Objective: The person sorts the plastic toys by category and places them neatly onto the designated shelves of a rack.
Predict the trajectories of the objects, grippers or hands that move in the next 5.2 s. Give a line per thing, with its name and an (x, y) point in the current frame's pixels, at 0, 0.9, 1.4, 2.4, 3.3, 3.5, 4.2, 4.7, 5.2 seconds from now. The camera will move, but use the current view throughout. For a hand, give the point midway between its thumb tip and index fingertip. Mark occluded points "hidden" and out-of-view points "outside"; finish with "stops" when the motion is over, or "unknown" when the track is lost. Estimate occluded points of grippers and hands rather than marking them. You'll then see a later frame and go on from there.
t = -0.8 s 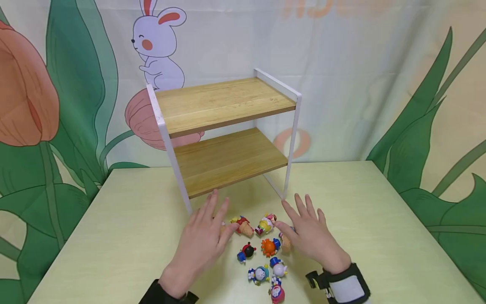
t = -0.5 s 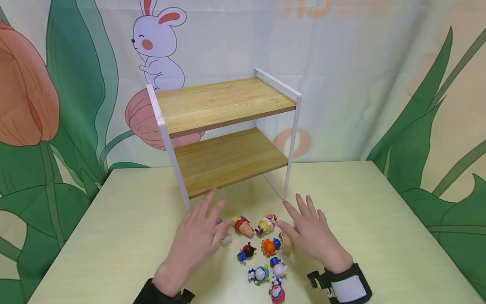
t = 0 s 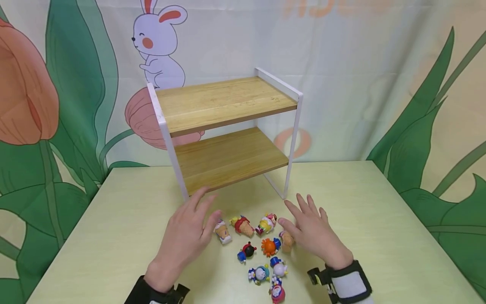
Doraemon figurine with green hat: (259, 274) (259, 274) (259, 274) (259, 274) (259, 274) (259, 274) (257, 271) (254, 270) (254, 265)
left hand: (216, 198) (185, 179) (181, 169) stops
right hand: (273, 204) (271, 203) (260, 205) (250, 228) (254, 249) (254, 254) (254, 259) (250, 258) (249, 252)

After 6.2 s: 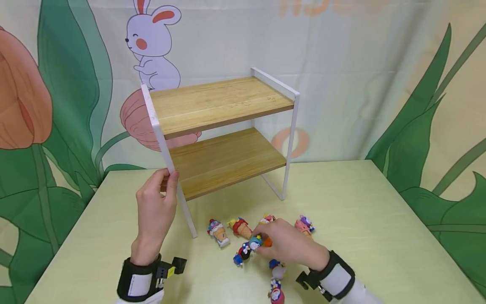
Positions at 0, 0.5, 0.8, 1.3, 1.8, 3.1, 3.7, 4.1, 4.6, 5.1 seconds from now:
Doraemon figurine with green hat: (253, 244) (249, 240) (248, 234) (249, 226) (249, 219) (212, 174) (191, 170) (188, 175) (186, 180) (184, 180)
right hand: (247, 235) (244, 230) (243, 228) (243, 220) (244, 214) (214, 171) (194, 164) (192, 165) (185, 168) (188, 171)

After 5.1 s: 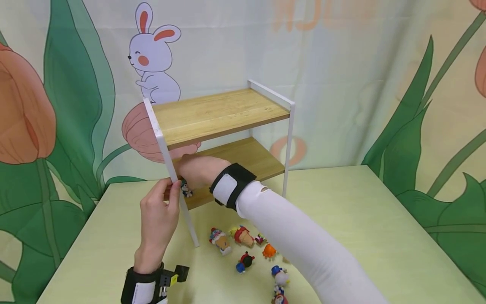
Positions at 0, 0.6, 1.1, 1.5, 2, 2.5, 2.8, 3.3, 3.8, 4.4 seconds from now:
right hand: (189, 180) (185, 180) (202, 176) (220, 183) (237, 194) (252, 205) (257, 210) (258, 220) (256, 230) (257, 240)

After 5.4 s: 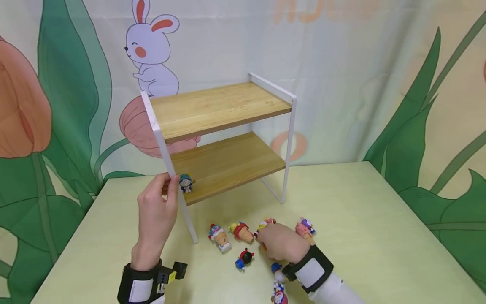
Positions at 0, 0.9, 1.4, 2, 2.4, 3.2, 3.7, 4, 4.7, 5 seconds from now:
Doraemon figurine with orange mane: (264, 246) (270, 231) (271, 220) (269, 218) (266, 213) (246, 187) (220, 174) (208, 173) (203, 175) (203, 176)
right hand: (259, 238) (258, 225) (256, 214) (256, 208) (253, 206) (238, 182) (215, 169) (205, 167) (199, 170) (199, 170)

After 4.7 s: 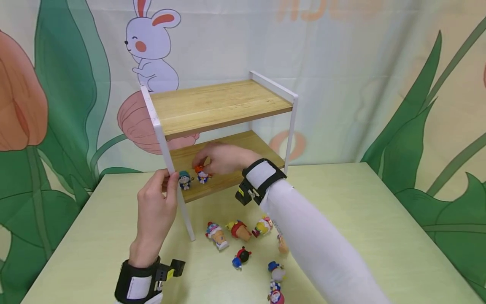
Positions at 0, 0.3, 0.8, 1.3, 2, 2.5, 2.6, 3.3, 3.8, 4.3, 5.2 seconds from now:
right hand: (198, 168) (198, 168) (198, 168) (197, 169) (197, 168) (195, 165) (195, 163) (218, 158) (241, 169) (255, 187) (248, 215)

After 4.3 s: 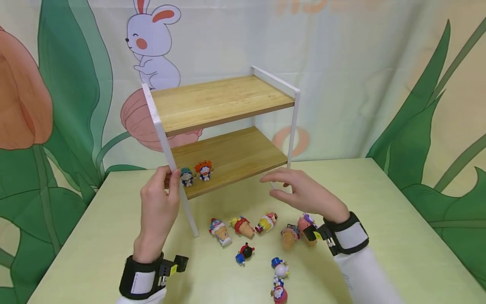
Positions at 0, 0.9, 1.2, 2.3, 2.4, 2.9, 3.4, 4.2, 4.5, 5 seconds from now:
Doraemon figurine with black hat: (245, 253) (245, 253) (245, 253) (244, 253) (244, 253) (245, 250) (257, 256) (258, 255) (258, 254) (258, 243)
right hand: (257, 183) (251, 212) (241, 222) (240, 241) (240, 241) (241, 240) (246, 234) (252, 245) (252, 243) (252, 235)

